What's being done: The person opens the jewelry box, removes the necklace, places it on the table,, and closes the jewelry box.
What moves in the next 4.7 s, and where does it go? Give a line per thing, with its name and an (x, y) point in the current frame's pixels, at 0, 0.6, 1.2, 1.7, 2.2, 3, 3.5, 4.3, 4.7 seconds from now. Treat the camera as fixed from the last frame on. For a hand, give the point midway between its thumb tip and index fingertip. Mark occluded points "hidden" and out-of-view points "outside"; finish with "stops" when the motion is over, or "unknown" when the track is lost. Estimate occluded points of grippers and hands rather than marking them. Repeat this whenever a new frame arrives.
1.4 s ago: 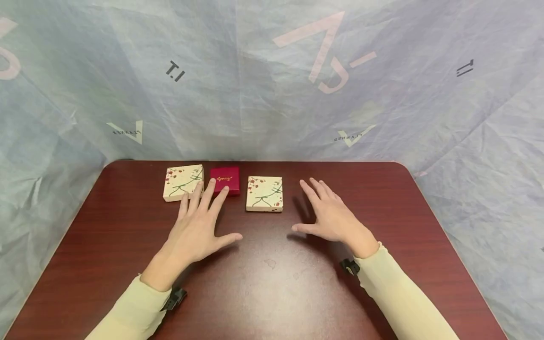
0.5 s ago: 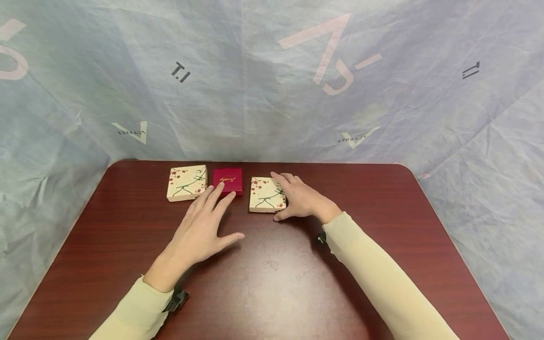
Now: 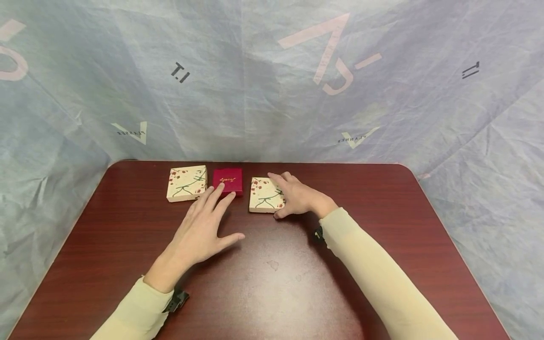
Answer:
cream floral box lid: (267, 194) (269, 194) (272, 203) (273, 210) (274, 217) stops
right hand: (273, 195) (276, 196) (277, 204) (279, 213) (280, 220) stops

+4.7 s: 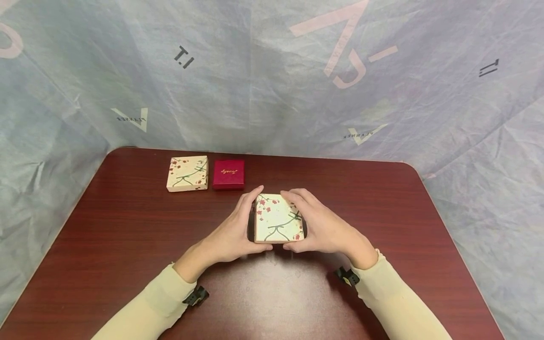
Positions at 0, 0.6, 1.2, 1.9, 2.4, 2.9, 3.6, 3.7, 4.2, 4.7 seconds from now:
cream floral box lid: (279, 217) (280, 216) (279, 215) (293, 211) (321, 212) (351, 222) (377, 238) (377, 240) (377, 243) (376, 244)
cream jewelry box base: (277, 229) (277, 228) (276, 228) (265, 221) (271, 220) (271, 220) (272, 224) (272, 228) (271, 237) (271, 240)
black velvet insert pad: hidden hidden hidden (262, 218) (271, 219) (271, 219) (272, 223) (272, 227) (271, 236) (271, 239)
silver chain necklace: hidden hidden hidden hidden (275, 215) (275, 217) (276, 220) (276, 223) (275, 232) (275, 236)
left hand: (268, 218) (268, 217) (266, 216) (263, 217) (262, 219) (263, 221) (263, 223) (263, 227) (264, 237) (264, 243)
right hand: (284, 220) (285, 218) (285, 217) (299, 213) (326, 215) (357, 225) (383, 241) (384, 243) (384, 247) (382, 248)

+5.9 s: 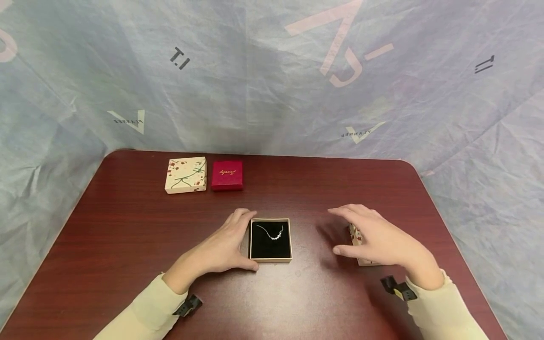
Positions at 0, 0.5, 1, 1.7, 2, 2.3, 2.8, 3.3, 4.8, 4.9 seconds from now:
black velvet insert pad: (270, 240) (270, 240) (270, 240) (270, 240) (270, 240) (271, 239) (271, 239) (272, 238) (276, 218) (276, 217)
silver chain necklace: (275, 237) (275, 237) (275, 237) (275, 237) (275, 237) (274, 239) (274, 245) (275, 244) (278, 222) (278, 222)
right hand: (332, 230) (293, 228) (287, 229) (288, 230) (289, 229) (289, 229) (286, 228) (283, 227) (288, 202) (288, 201)

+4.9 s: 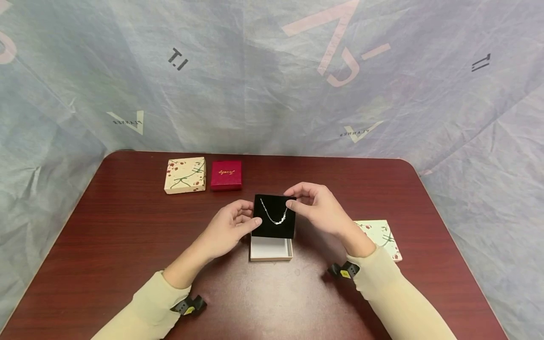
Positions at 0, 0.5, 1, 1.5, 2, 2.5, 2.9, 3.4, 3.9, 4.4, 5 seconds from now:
black velvet insert pad: (275, 216) (274, 218) (271, 217) (271, 218) (270, 222) (271, 222) (272, 223) (272, 222) (272, 225) (274, 228) (275, 229)
silver chain necklace: (277, 221) (276, 222) (275, 221) (273, 223) (271, 223) (269, 220) (267, 216) (265, 207) (264, 205) (265, 197) (265, 196)
left hand: (260, 216) (263, 220) (260, 220) (260, 221) (261, 221) (261, 223) (261, 224) (261, 223) (262, 225) stops
right hand: (287, 201) (286, 202) (286, 202) (278, 223) (278, 227) (281, 223) (274, 214) (270, 202) (266, 197) (268, 187) (269, 188)

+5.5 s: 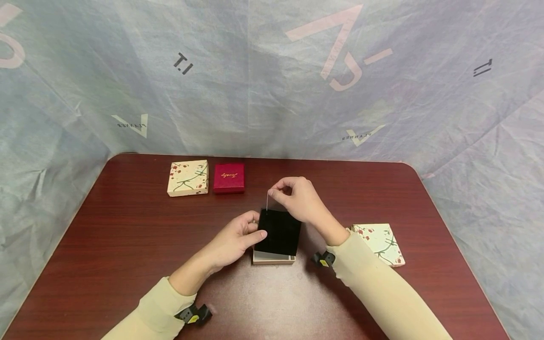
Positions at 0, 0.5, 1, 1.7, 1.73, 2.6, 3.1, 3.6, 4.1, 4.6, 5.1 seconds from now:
black velvet insert pad: (278, 232) (278, 231) (278, 231) (277, 228) (276, 228) (273, 225) (273, 224) (274, 226) (274, 227) (273, 225) (272, 223)
silver chain necklace: (268, 200) (269, 200) (272, 201) (282, 201) (282, 201) (288, 196) (290, 196) (289, 197) (288, 197) (287, 195) (292, 195)
right hand: (271, 193) (273, 195) (276, 199) (280, 199) (280, 199) (290, 191) (292, 189) (290, 190) (289, 191) (289, 188) (294, 185)

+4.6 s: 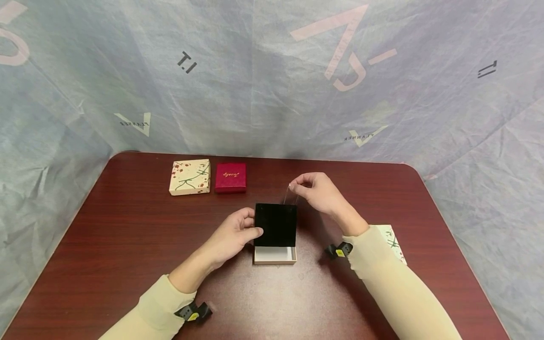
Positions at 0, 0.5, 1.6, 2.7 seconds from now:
silver chain necklace: (289, 195) (295, 195) (319, 186) (327, 150)
right hand: (291, 188) (296, 186) (333, 161) (336, 126)

